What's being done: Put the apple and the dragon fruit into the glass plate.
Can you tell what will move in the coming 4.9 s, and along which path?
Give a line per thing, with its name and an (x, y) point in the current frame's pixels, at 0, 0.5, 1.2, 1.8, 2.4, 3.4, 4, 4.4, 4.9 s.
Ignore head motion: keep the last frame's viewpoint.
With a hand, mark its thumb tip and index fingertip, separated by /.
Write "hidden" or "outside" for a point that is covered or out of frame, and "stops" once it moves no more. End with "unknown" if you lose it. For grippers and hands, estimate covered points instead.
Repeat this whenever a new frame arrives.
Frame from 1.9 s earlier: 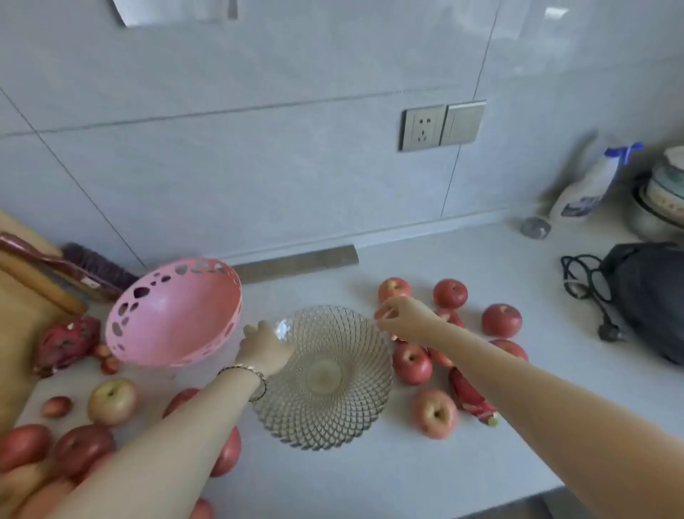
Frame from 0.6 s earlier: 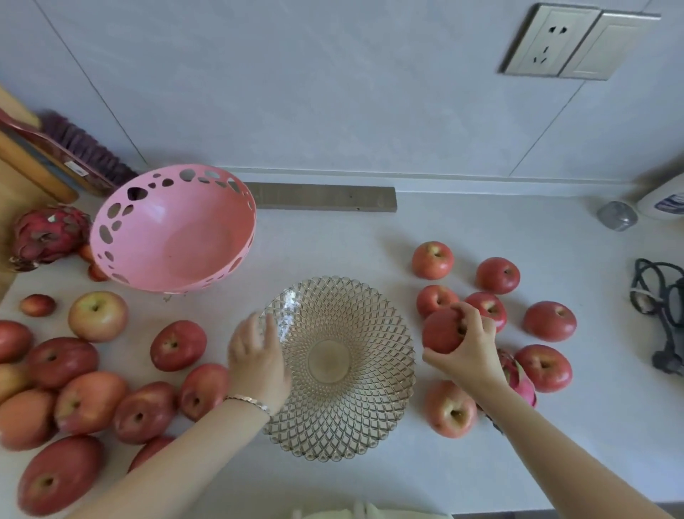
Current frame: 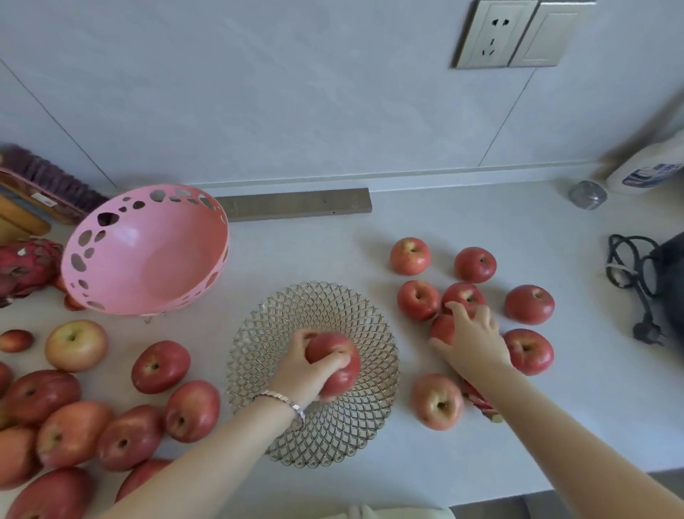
red apple: (333, 363) (313, 361) (314, 367) (315, 368) (315, 363) (310, 359) (309, 355) (312, 343) (308, 344)
small orange-red apple: (446, 331) (441, 310) (302, 316) stops
red apple: (418, 300) (418, 300) (418, 300) (406, 296) (356, 324) (335, 350) (336, 346) (332, 333) (338, 330)
left hand: (351, 359)/(333, 336) (323, 361)/(309, 338) (318, 361)/(300, 344) (326, 363)/(297, 329) (336, 383)/(298, 316) (335, 369)/(281, 316) (333, 371)/(285, 315) (333, 355)/(284, 302) (334, 352)/(280, 301)
right hand: (433, 343)/(449, 306) (426, 314)/(446, 284) (301, 313)/(319, 301) (398, 310)/(401, 270) (359, 350)/(350, 296) (290, 328)/(323, 318) (293, 324)/(313, 300) (299, 312)/(318, 284) (337, 347)/(341, 304)

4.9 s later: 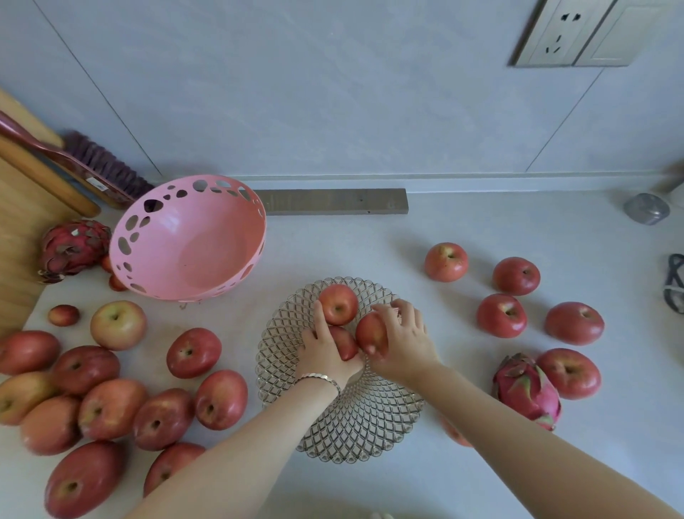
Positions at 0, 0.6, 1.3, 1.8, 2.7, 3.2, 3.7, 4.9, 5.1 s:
red apple: (501, 316) (501, 316) (495, 313) (375, 395) (348, 399) (346, 406) stops
pale red-yellow apple: (456, 432) (456, 432) (456, 432) (456, 432) (456, 432) (456, 432) (464, 423) (386, 377) (387, 386)
left hand: (365, 354)/(314, 298) (365, 353)/(315, 298) (369, 359)/(312, 299) (322, 358)/(312, 341) (348, 361)/(326, 351) (349, 368)/(327, 357) (370, 405)/(346, 363) (362, 430)/(352, 382) (375, 417)/(354, 377)
right hand: (369, 350)/(375, 306) (371, 322)/(381, 303) (483, 329)/(489, 291) (358, 424)/(370, 366) (333, 429)/(352, 383) (336, 432)/(357, 382) (459, 443)/(444, 377) (394, 407)/(393, 343) (412, 365)/(404, 318)

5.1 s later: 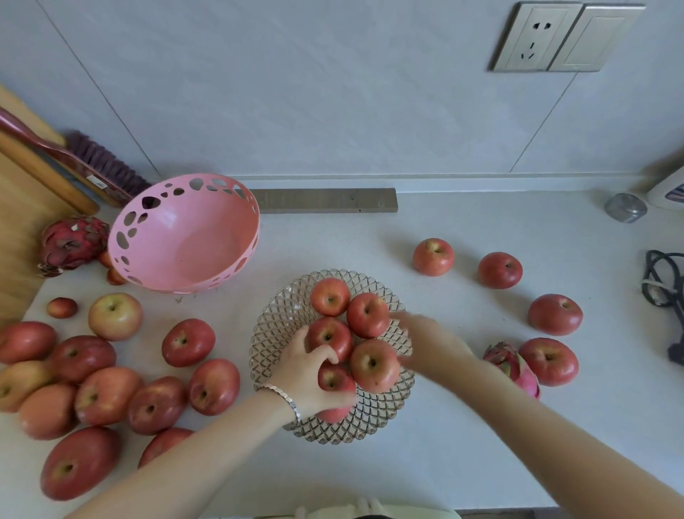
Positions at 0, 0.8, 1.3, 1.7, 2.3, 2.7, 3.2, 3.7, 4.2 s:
red apple with yellow top: (433, 257) (418, 263) (383, 276) (313, 316) (292, 364) (291, 364) (291, 363) (294, 358) (292, 363)
dark red apple: (499, 270) (499, 270) (487, 264) (463, 264) (345, 302) (270, 308) (273, 312) (290, 313) (314, 307)
left hand: (360, 398)/(341, 363) (413, 277)/(394, 235) (403, 281)/(389, 254) (339, 334)/(321, 294) (306, 380)/(290, 328) (306, 376)/(280, 334) (302, 383)/(278, 342) (311, 361)/(289, 330) (323, 317)/(312, 286)
right hand: (397, 351)/(389, 307) (409, 285)/(420, 235) (482, 271)/(481, 240) (447, 279)/(462, 249) (331, 331)/(336, 281) (259, 330)/(273, 287) (266, 333)/(276, 299) (281, 310)/(299, 295) (415, 337)/(417, 320)

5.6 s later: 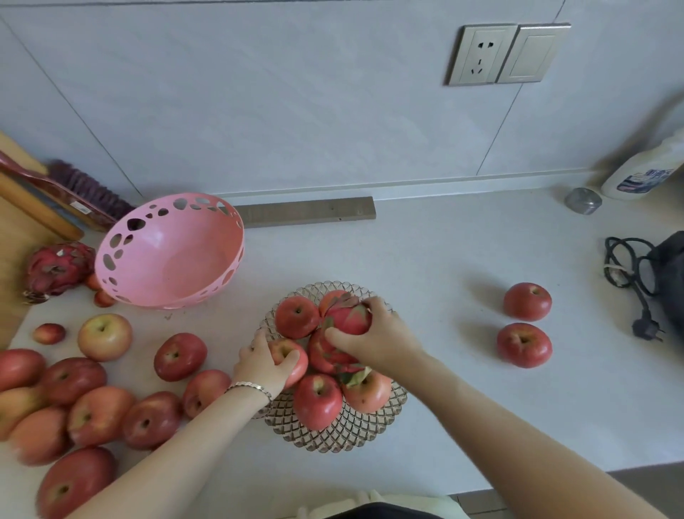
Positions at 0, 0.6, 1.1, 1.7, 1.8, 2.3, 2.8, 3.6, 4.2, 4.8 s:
pink dragon fruit: (343, 338) (347, 347) (351, 346) (332, 346) (333, 345) (358, 336) (351, 337) (355, 343) (358, 349) (358, 349)
large red apple: (524, 345) (482, 329) (439, 312) (273, 323) (279, 329) (319, 324) (305, 349) (310, 365) (303, 368) (303, 368)
red apple: (527, 302) (527, 302) (527, 302) (527, 302) (527, 302) (527, 302) (527, 302) (527, 302) (527, 302) (459, 279)
left hand: (297, 351)/(262, 327) (357, 348)/(345, 305) (374, 342)/(364, 282) (306, 348)/(278, 300) (306, 350)/(279, 306) (337, 349)/(311, 294) (328, 371)/(291, 327) (330, 395)/(312, 326) (352, 306)/(342, 278) (369, 285)/(368, 247)
right hand: (324, 334)/(357, 306) (470, 331)/(492, 304) (420, 339)/(433, 288) (315, 386)/(331, 305) (315, 384)/(333, 308) (339, 369)/(356, 301) (326, 369)/(351, 304) (338, 388)/(352, 301) (449, 294)/(461, 267) (442, 273)/(459, 263)

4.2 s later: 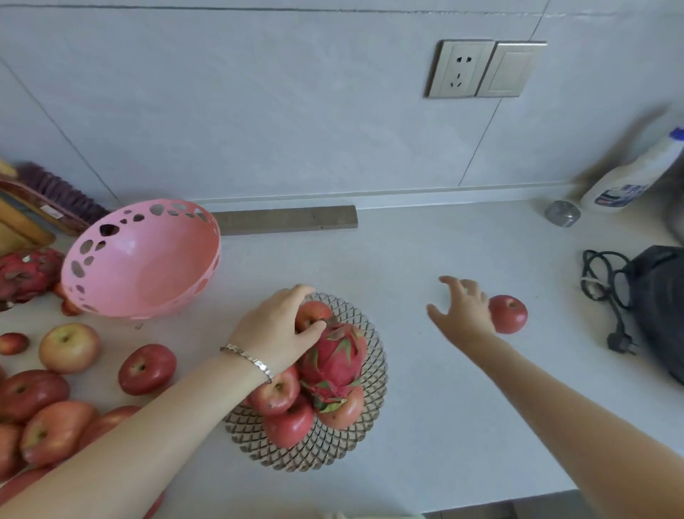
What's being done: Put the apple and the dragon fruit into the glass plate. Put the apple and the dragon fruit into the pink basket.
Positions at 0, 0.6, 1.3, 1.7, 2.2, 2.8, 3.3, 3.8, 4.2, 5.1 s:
red apple: (289, 422) (289, 422) (289, 422) (289, 422) (289, 422) (294, 367) (301, 295) (300, 287) stops
pale red-yellow apple: (342, 408) (342, 408) (342, 408) (342, 408) (342, 408) (340, 350) (337, 276) stops
red apple with yellow top: (244, 375) (244, 375) (244, 375) (244, 375) (244, 375) (247, 333) (263, 274) (262, 268) stops
dark red apple: (264, 325) (264, 325) (264, 325) (264, 325) (264, 325) (256, 287) (260, 235) stops
pink dragon fruit: (332, 362) (332, 362) (331, 361) (331, 358) (337, 359) (331, 308) (326, 237) (325, 231) stops
large red apple: (274, 390) (274, 390) (274, 390) (274, 390) (274, 390) (278, 329) (286, 262) (286, 254) stops
red apple: (507, 314) (440, 288) (291, 323) (299, 323) (297, 319) (290, 279) (287, 223) (287, 216) stops
patterned glass plate: (305, 381) (305, 381) (305, 381) (305, 381) (305, 381) (305, 331) (304, 270) (305, 262) stops
pink plastic basket: (141, 259) (141, 259) (141, 259) (141, 259) (141, 259) (141, 259) (141, 259) (141, 259) (141, 259) (123, 244)
red apple with yellow patch: (174, 408) (174, 408) (174, 408) (174, 408) (174, 408) (174, 408) (174, 408) (174, 408) (174, 408) (171, 366)
left hand: (325, 318)/(317, 288) (344, 296)/(344, 257) (272, 330)/(313, 301) (280, 338)/(319, 305) (261, 321)/(233, 315) (245, 284)/(249, 306) (254, 239)/(260, 258) (227, 305)/(231, 311) (116, 347)/(121, 351) (74, 293)/(79, 281)
right hand: (428, 306)/(441, 278) (421, 284)/(439, 274) (314, 323)/(333, 301) (311, 348)/(330, 313) (377, 336)/(395, 350) (359, 287)/(364, 313) (355, 233)/(360, 247) (296, 268)/(293, 271) (186, 370)/(195, 353) (149, 368)/(183, 334)

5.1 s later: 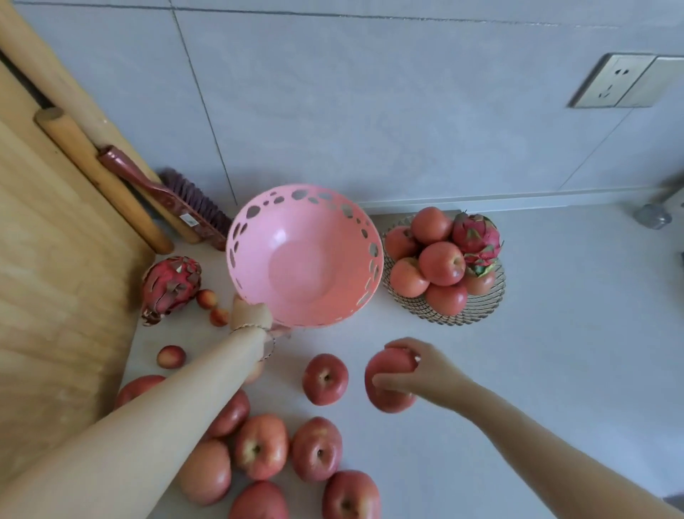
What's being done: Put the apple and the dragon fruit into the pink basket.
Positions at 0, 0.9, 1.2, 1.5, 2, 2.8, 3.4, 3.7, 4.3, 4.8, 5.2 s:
pink plastic basket: (305, 256) (459, 408) stops
red apple with yellow patch: (391, 379) (425, 367) (430, 366) (422, 362) (434, 366) (434, 366) (434, 366) (426, 370) (429, 369) (441, 373) (443, 373)
dull red apple: (316, 448) (321, 447) (322, 447) (323, 447) (324, 444) (419, 398) (422, 413) stops
dark red apple: (325, 379) (325, 379) (325, 379) (325, 379) (312, 382) (472, 387) (468, 386) (476, 394) (495, 412) stops
left hand: (262, 308)/(251, 294) (364, 400)/(369, 385) (376, 390)/(362, 387) (329, 449)/(316, 407) (330, 477)/(317, 411) (424, 434)/(406, 376) (437, 446)/(405, 379) (434, 447)/(408, 387) (426, 446)/(409, 391) (430, 414)/(412, 381) (305, 401)/(314, 388)
right hand: (373, 382)/(381, 346) (412, 356)/(431, 349) (424, 355)/(440, 350) (413, 346)/(427, 318) (320, 398)/(300, 355) (468, 417)/(462, 361) (448, 407)/(453, 356) (432, 388)/(401, 346) (434, 391)/(406, 357) (441, 382)/(419, 341) (354, 487)/(334, 451)

